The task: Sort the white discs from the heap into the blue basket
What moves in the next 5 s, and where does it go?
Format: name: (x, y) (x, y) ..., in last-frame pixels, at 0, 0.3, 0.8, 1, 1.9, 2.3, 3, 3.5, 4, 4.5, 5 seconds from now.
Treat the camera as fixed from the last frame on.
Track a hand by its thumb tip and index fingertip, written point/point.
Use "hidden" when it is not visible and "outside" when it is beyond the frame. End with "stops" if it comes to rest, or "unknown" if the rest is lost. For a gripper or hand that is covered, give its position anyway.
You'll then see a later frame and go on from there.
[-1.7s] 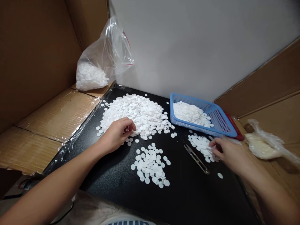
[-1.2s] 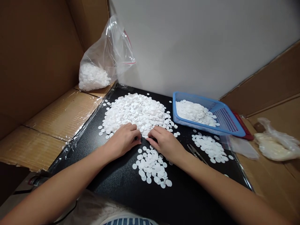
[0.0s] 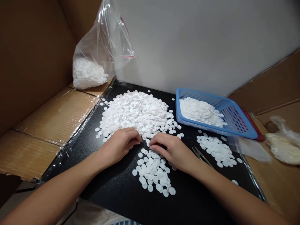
left hand: (137, 140)/(140, 144) (140, 150)/(142, 154) (143, 151)/(143, 149) (143, 149)/(143, 151) (133, 147)/(132, 149) (131, 137)/(133, 141) (141, 148)/(139, 150) (135, 137)/(138, 140) (143, 145)/(144, 146) (137, 149)/(137, 150) (140, 145)/(141, 146)
right hand: (151, 146)/(151, 149) (150, 146)/(147, 146) (155, 151)/(155, 157) (155, 149)/(155, 155) (150, 150)/(154, 156) (149, 146)/(149, 149) (147, 140)/(147, 143) (157, 152)/(156, 156) (153, 141)/(151, 141) (153, 144)/(154, 149) (160, 146)/(162, 150)

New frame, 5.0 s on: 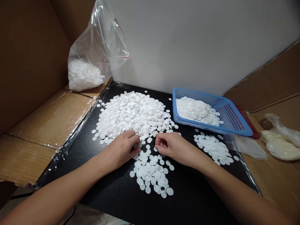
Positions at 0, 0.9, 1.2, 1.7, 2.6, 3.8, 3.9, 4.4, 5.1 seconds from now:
left hand: (137, 147)/(139, 148) (135, 141)/(135, 144) (136, 148)/(136, 148) (135, 149)/(137, 150) (135, 145)/(136, 147) (144, 161)/(150, 159) (144, 163)/(150, 163) (145, 161)/(150, 163) (142, 148)/(146, 147)
right hand: (157, 147)/(159, 150) (156, 140)/(159, 145) (155, 141)/(153, 141) (152, 151)/(151, 153) (146, 148)/(144, 147) (153, 144)/(154, 143) (153, 145)/(154, 146) (155, 144)/(156, 147) (156, 141)/(157, 145)

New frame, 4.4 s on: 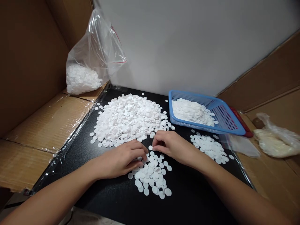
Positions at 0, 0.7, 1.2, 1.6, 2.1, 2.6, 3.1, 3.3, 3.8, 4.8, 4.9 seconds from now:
metal thread snips: (197, 157) (197, 157) (197, 157) (197, 157) (197, 157) (197, 157) (197, 157) (197, 157) (197, 157) (204, 159) (210, 150)
white disc: hidden hidden hidden hidden (144, 137) (137, 143) (139, 143) (139, 145) hidden hidden hidden
left hand: (143, 163)/(148, 165) (140, 150)/(144, 149) (136, 144)/(141, 143) (137, 143)/(143, 142) (134, 143)/(144, 138) (138, 145)/(143, 132) (142, 142)/(141, 130) (140, 142)/(141, 131) (133, 146)/(142, 137) (199, 155)/(190, 151) (208, 151)/(203, 149)
right hand: (153, 146)/(154, 148) (154, 143)/(155, 146) (150, 149)/(153, 151) (160, 144)/(159, 147) (162, 140)/(161, 142) (154, 152)/(154, 156) (145, 142)/(147, 141) (149, 140)/(147, 141) (144, 144)/(141, 144) (201, 159)/(200, 156) (204, 151)/(204, 154)

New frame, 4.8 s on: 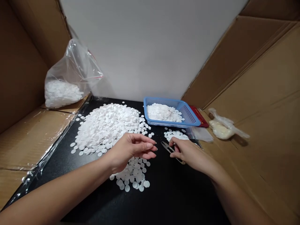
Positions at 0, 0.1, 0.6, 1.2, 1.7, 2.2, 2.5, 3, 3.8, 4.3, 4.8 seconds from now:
metal thread snips: (172, 151) (175, 143) (185, 133) (178, 137) (178, 138) (178, 139) (185, 137) (181, 145) (177, 156) stops
white disc: hidden hidden (169, 137) (168, 139) (169, 140) (168, 141) (168, 141) (126, 144) hidden hidden hidden
left hand: (158, 145)/(155, 144) (165, 141)/(164, 141) (169, 138)/(172, 136) (175, 140)/(171, 140) (175, 141)/(172, 141) (174, 143)/(173, 143) (176, 142)/(174, 140) (131, 143)/(127, 148) (129, 184)/(130, 157) (125, 183)/(127, 178) (126, 158)/(128, 159)
right hand: (174, 153)/(172, 151) (174, 146)/(175, 148) (181, 139)/(175, 128) (180, 143)/(171, 134) (179, 144)/(170, 135) (179, 145)/(170, 136) (179, 139)/(174, 133) (174, 145)/(177, 150) (128, 191)/(129, 152) (131, 188)/(132, 163) (129, 190)/(131, 160)

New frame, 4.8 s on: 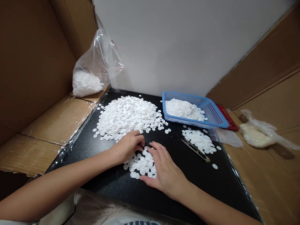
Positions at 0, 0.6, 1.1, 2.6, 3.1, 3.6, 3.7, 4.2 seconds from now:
large handful of white discs: (143, 164) (141, 165) (135, 166) (140, 159) (174, 105) hidden hidden hidden
small handful of white discs: hidden hidden hidden hidden (152, 161) (150, 159) (149, 159) (147, 156)
left hand: (140, 146)/(143, 148) (111, 148)/(111, 154) (54, 218)/outside (121, 209)/(119, 216) (142, 154)/(149, 158) (156, 169)/(163, 164) (157, 167)/(162, 164) (137, 151)/(143, 146)
right hand: (142, 175)/(145, 149) (142, 174)/(145, 146) (124, 182)/(121, 154) (127, 154)/(128, 154) (165, 101)/(164, 107) (183, 93)/(184, 91) (186, 95)/(184, 96) (146, 165)/(146, 149)

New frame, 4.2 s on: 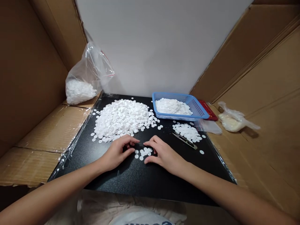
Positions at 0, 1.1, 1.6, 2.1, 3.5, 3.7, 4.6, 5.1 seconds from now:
small handful of white discs: (144, 153) (156, 155) hidden hidden hidden hidden hidden hidden
left hand: (135, 149)/(140, 143) (142, 151)/(150, 146) (172, 215)/(186, 190) (193, 214)/(201, 215) (137, 153)/(137, 134) (136, 155)/(141, 138) (137, 166)/(144, 158) (148, 151)/(149, 149)
right hand: (144, 161)/(143, 147) (153, 149)/(158, 155) (176, 98)/(177, 99) (153, 105)/(149, 106) (154, 149)/(147, 145) (156, 156)/(146, 154) (156, 148)/(152, 146) (153, 155)/(157, 157)

